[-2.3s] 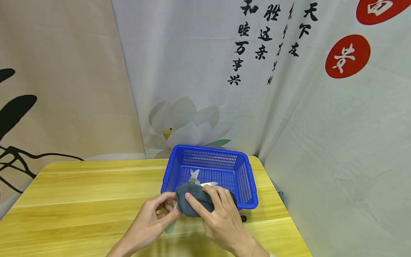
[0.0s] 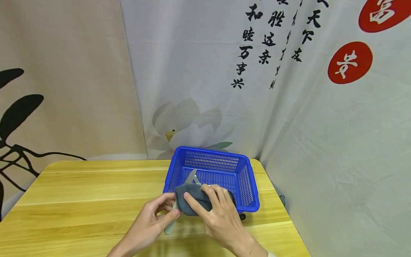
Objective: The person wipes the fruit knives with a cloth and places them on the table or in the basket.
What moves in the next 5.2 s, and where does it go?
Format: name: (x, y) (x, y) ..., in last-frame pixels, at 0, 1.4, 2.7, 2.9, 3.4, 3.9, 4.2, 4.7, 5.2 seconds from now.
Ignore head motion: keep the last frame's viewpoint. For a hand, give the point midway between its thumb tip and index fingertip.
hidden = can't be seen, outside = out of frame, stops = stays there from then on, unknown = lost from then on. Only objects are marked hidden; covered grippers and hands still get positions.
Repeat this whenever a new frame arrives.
pale green fruit knife: (176, 207) (180, 201) (183, 204) (184, 205) (181, 204) (176, 209) (175, 212) (181, 207) (185, 207)
dark gray cloth: (200, 198) (215, 182) (209, 187) (213, 183) (224, 175) (200, 200) (199, 202) (205, 194) (215, 184)
left hand: (179, 204) (177, 209) (179, 209) (179, 211) (178, 211) (179, 206) (178, 208) (180, 210) (180, 214)
right hand: (192, 201) (207, 184) (200, 189) (203, 185) (215, 179) (192, 203) (192, 206) (198, 196) (205, 186)

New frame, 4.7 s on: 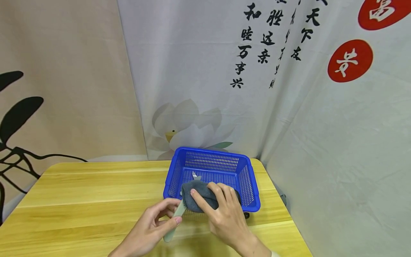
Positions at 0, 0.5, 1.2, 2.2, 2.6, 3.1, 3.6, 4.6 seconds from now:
pale green fruit knife: (181, 208) (185, 208) (168, 203) (170, 192) (174, 194) stops
dark gray cloth: (205, 194) (214, 184) (230, 179) (199, 194) (202, 192) (215, 191) (222, 186) (201, 193)
left hand: (179, 211) (179, 215) (169, 201) (165, 195) (164, 196) (162, 196) (160, 197) (165, 197)
right hand: (198, 197) (205, 186) (223, 182) (189, 198) (194, 198) (207, 194) (213, 190) (193, 198)

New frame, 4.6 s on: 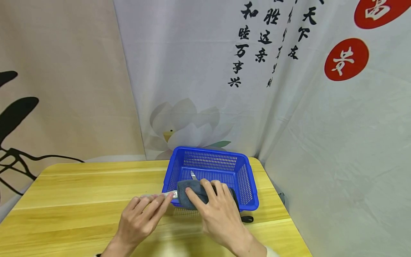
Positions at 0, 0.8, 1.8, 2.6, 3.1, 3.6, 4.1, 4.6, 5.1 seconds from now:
dark gray cloth: (200, 193) (223, 188) (194, 194) (210, 190) (228, 184) (201, 190) (193, 194) (205, 192) (223, 188)
right hand: (192, 197) (214, 191) (187, 199) (202, 194) (218, 188) (194, 195) (187, 200) (198, 197) (214, 191)

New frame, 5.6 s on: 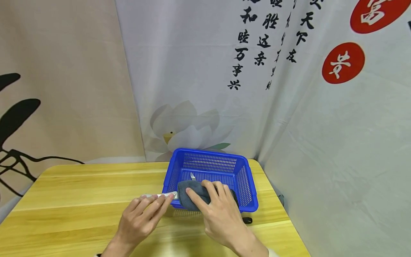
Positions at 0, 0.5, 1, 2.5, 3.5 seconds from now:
pale green fruit knife: (172, 194) (167, 195) (172, 195) (198, 164) (203, 192)
dark gray cloth: (200, 193) (194, 195) (207, 193) (246, 208) (199, 242)
left hand: (162, 198) (161, 199) (162, 197) (188, 164) (150, 179)
right hand: (194, 199) (186, 200) (199, 198) (237, 209) (193, 239)

